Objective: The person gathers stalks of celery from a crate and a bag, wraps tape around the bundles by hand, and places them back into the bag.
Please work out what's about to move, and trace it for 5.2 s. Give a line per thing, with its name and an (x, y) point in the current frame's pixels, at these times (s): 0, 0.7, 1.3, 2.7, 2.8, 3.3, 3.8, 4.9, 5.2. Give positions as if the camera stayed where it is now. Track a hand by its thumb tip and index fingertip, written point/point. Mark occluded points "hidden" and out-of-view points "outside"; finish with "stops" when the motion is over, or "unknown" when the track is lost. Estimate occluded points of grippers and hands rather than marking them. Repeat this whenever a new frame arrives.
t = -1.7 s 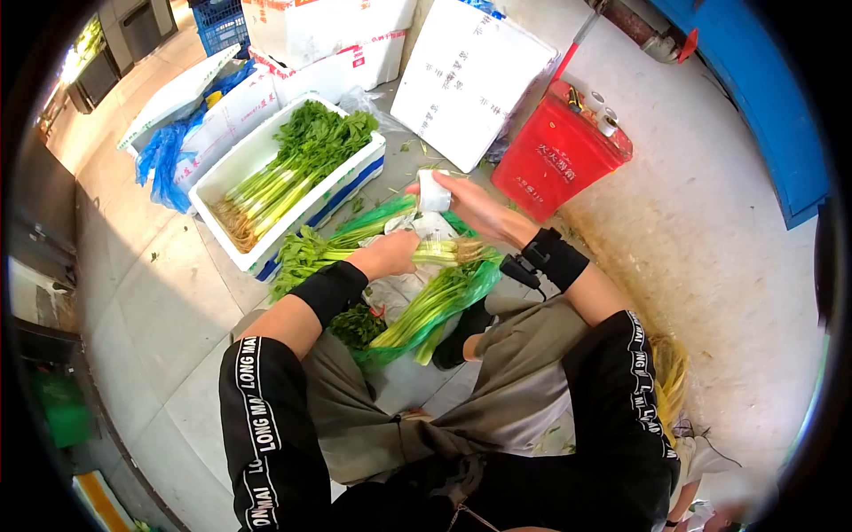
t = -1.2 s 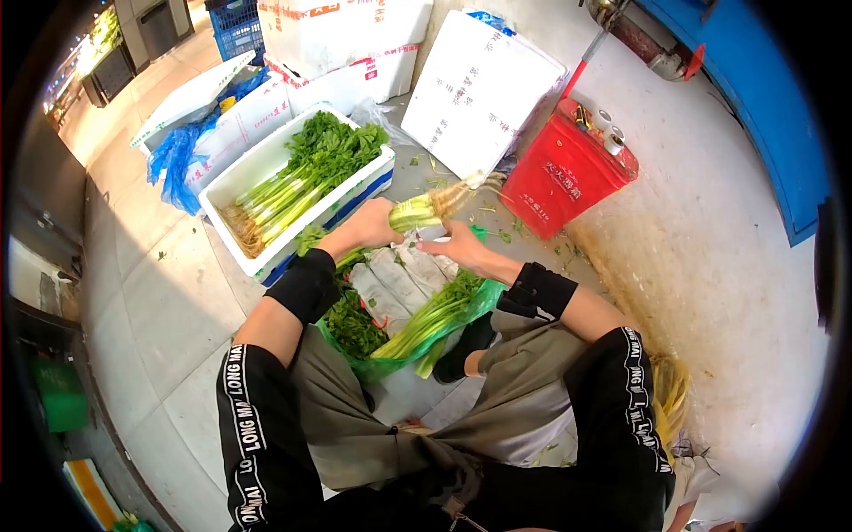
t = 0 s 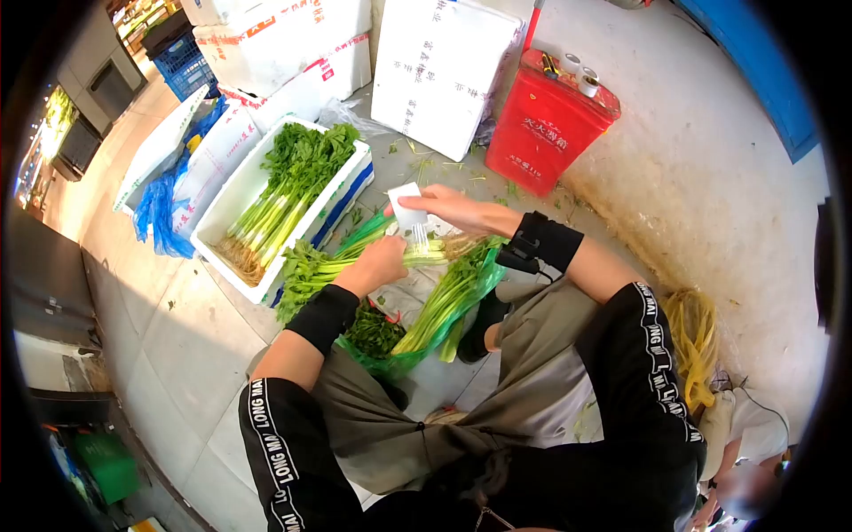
celery bunch with roots: (357, 265) (359, 231) (336, 259) (350, 246) (347, 231) (334, 255) (350, 266) stops
roll of clear tape: (407, 205) (423, 219) (395, 197) (410, 226) (400, 226) (390, 205) (405, 181) (395, 220) (395, 187)
left hand: (401, 268)/(398, 256) (385, 232)/(380, 224) (393, 229)/(384, 219) (374, 245)/(365, 230) (368, 232)/(356, 222) (379, 233)/(379, 227) (400, 272)/(396, 257) (392, 255)/(393, 246) (396, 278)/(393, 259)
right hand: (401, 197)/(389, 208) (415, 224)/(420, 214) (383, 206)/(378, 196) (399, 241)/(403, 223) (392, 245)/(400, 231) (374, 208)/(370, 207) (416, 190)/(392, 184) (379, 201)/(368, 208) (400, 193)/(384, 190)

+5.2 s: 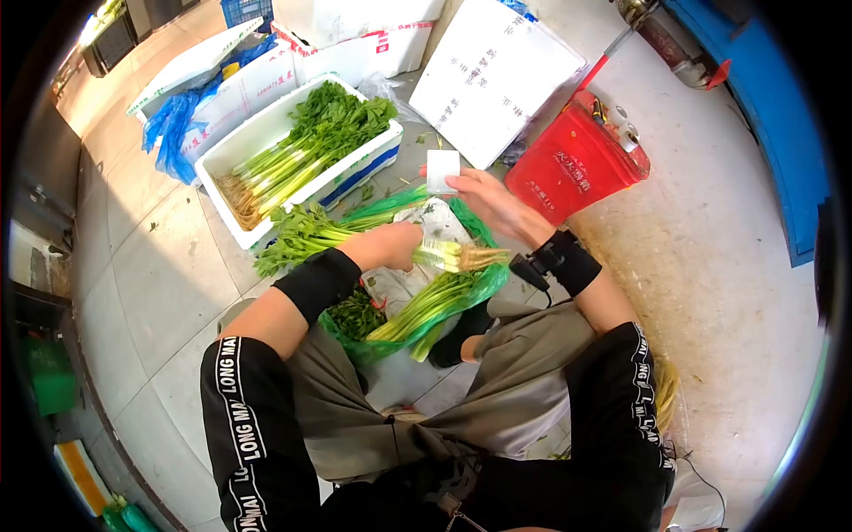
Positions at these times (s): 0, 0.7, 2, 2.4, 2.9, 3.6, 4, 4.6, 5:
celery bunch with roots: (354, 239) (349, 200) (388, 222) (387, 221) (388, 200) (412, 230) (409, 230) (393, 231) (382, 201)
roll of clear tape: (442, 172) (433, 208) (452, 201) (451, 191) (450, 195) (463, 192) (460, 197) (454, 207) (446, 226)
left hand: (405, 263)/(406, 243) (395, 192)/(379, 181) (427, 212)/(420, 178) (428, 206)/(419, 177) (425, 194)/(405, 162) (445, 180)/(441, 170) (450, 181)/(440, 164) (444, 161)/(419, 157) (425, 146)/(412, 134)
right hand: (447, 178)/(428, 171) (414, 217)/(429, 180) (438, 203)/(442, 182) (434, 196)/(443, 174) (431, 194)/(429, 182) (446, 189)/(447, 186) (446, 195)/(445, 190) (443, 205)/(441, 207) (435, 234)/(422, 218)

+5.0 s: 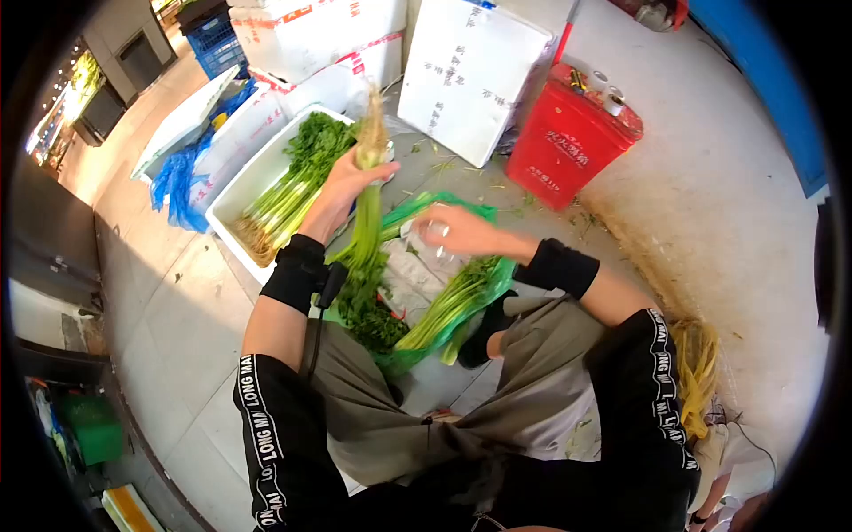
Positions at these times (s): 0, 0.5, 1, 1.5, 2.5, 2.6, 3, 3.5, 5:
celery bunch with roots: (367, 219) (386, 197) (408, 202) (417, 190) (406, 183) (407, 180) (402, 177) (398, 184) (378, 221)
roll of clear tape: (434, 231) (411, 229) (447, 209) (465, 190) (438, 189) (436, 192) (432, 191) (427, 189) (403, 157)
left hand: (396, 160)/(383, 151) (431, 149)/(396, 123) (403, 228)/(397, 175) (430, 211)/(423, 190) (422, 183)/(420, 182) (423, 181)/(418, 180) (418, 179)/(401, 173) (404, 198)/(391, 177) (378, 226)/(381, 204)
right hand: (424, 241)/(410, 227) (382, 214)/(396, 172) (424, 183)/(412, 170) (449, 158)/(428, 141) (424, 192)/(434, 156) (422, 197)/(437, 157) (422, 203)/(429, 202) (421, 204)/(432, 181) (424, 198)/(397, 178)

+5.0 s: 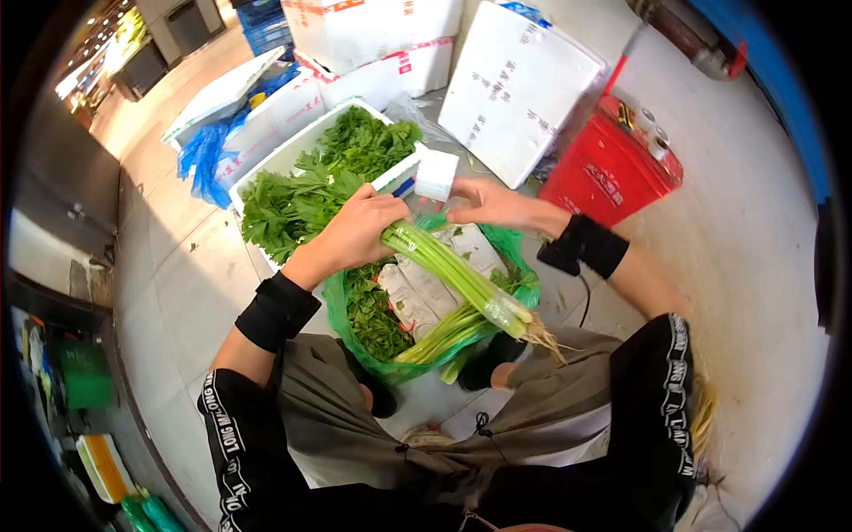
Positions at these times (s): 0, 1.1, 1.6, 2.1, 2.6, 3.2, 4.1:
celery bunch with roots: (399, 238) (402, 236) (383, 231) (369, 190) (398, 241) (393, 210) (379, 222)
roll of clear tape: (435, 174) (415, 211) (422, 165) (406, 230) (414, 211) (429, 234) (415, 228)
left hand: (399, 243)/(405, 221) (399, 227)/(402, 223) (389, 235)/(386, 217) (370, 201)/(364, 181) (394, 240)/(401, 230) (402, 227)/(400, 208) (391, 221)/(386, 207)
right hand: (451, 222)/(426, 195) (411, 188)/(401, 197) (431, 207)/(411, 179) (392, 245)/(398, 236) (409, 182)/(386, 193) (426, 235)/(412, 219) (396, 241)/(412, 215)

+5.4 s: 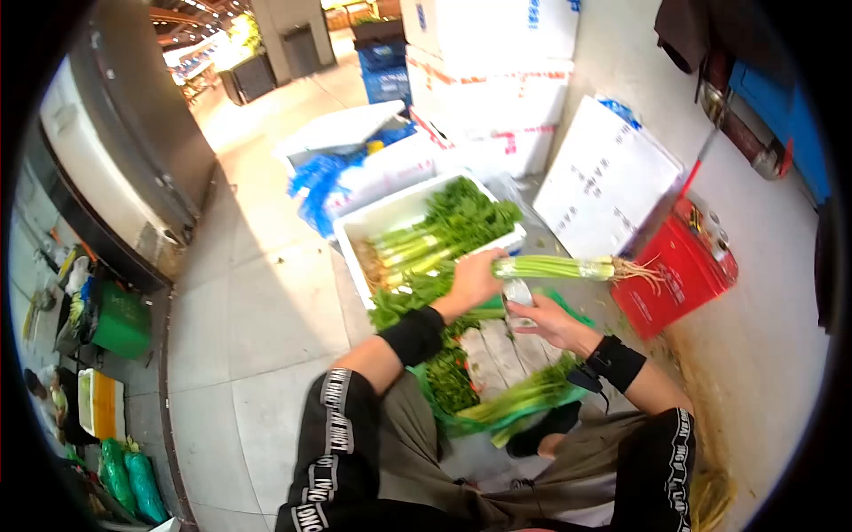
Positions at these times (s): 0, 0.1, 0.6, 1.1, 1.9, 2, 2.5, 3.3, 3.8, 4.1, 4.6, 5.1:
celery bunch with roots: (499, 269) (496, 266) (485, 300) (509, 316) (497, 272) (498, 295) (506, 295) (521, 270) (505, 266) (494, 277) (486, 267) (479, 262)
roll of clear tape: (518, 294) (521, 301) (510, 301) (560, 261) (547, 273) (551, 272) (554, 263) (536, 290) (530, 289) (524, 294) (502, 296) (496, 302)
left hand: (504, 275)/(505, 251) (497, 276)/(500, 253) (501, 299)/(501, 287) (505, 316)/(519, 305) (501, 280)/(504, 263) (506, 294)/(514, 280) (502, 298)/(513, 285) (521, 273)/(518, 260) (521, 268)/(508, 260) (515, 275)/(508, 267) (502, 262)/(477, 254) (496, 256)/(467, 242)
right hand: (512, 300)/(508, 300) (510, 301)/(510, 303) (507, 291)/(497, 287) (567, 270)/(550, 261) (539, 277)/(537, 253) (554, 255)/(540, 252) (555, 288)/(544, 271) (524, 289)/(530, 266) (521, 289)/(528, 276) (504, 293)/(501, 288) (488, 287)/(487, 288) (484, 292)/(489, 299)

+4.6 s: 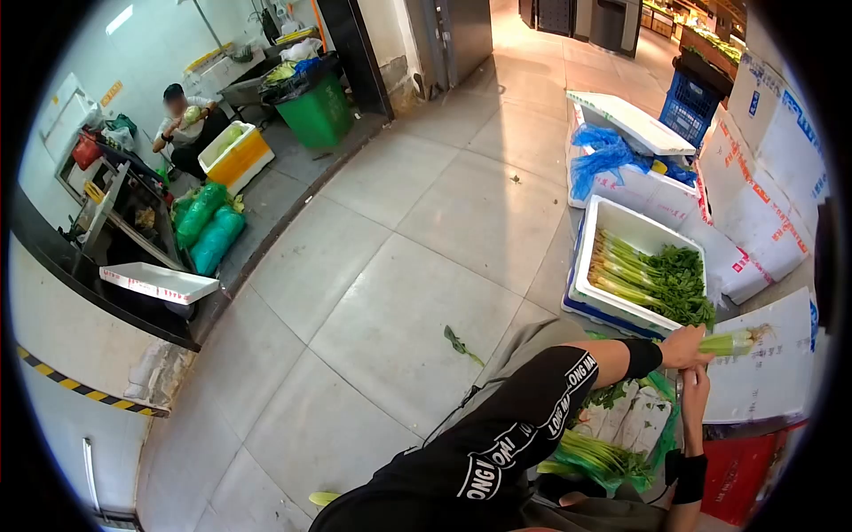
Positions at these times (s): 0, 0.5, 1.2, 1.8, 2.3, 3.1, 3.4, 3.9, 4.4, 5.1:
celery bunch with roots: (695, 347) (698, 340) (691, 317) (680, 302) (665, 291) (657, 281) (653, 278) (646, 282) stops
roll of clear tape: (687, 378) (687, 379) (631, 449) (675, 434) (663, 439) (660, 428) (658, 436) (653, 444) (642, 445) (646, 442)
left hand: (708, 356)/(696, 332) (713, 349)/(701, 318) (715, 322)/(698, 305) (698, 299)/(685, 285) (675, 281)/(645, 284) (660, 266)/(652, 273) (633, 277)/(635, 259) (626, 272)/(620, 260) (623, 279)/(624, 266) (624, 271)/(628, 264)
right hand: (688, 363)/(684, 363) (688, 365)/(684, 373) (632, 436)/(636, 432) (678, 421)/(672, 423) (667, 426)/(661, 428) (660, 417)/(656, 418) (658, 427)/(656, 425) (648, 439)/(647, 436) (639, 442)/(637, 439) (642, 439)/(644, 433)

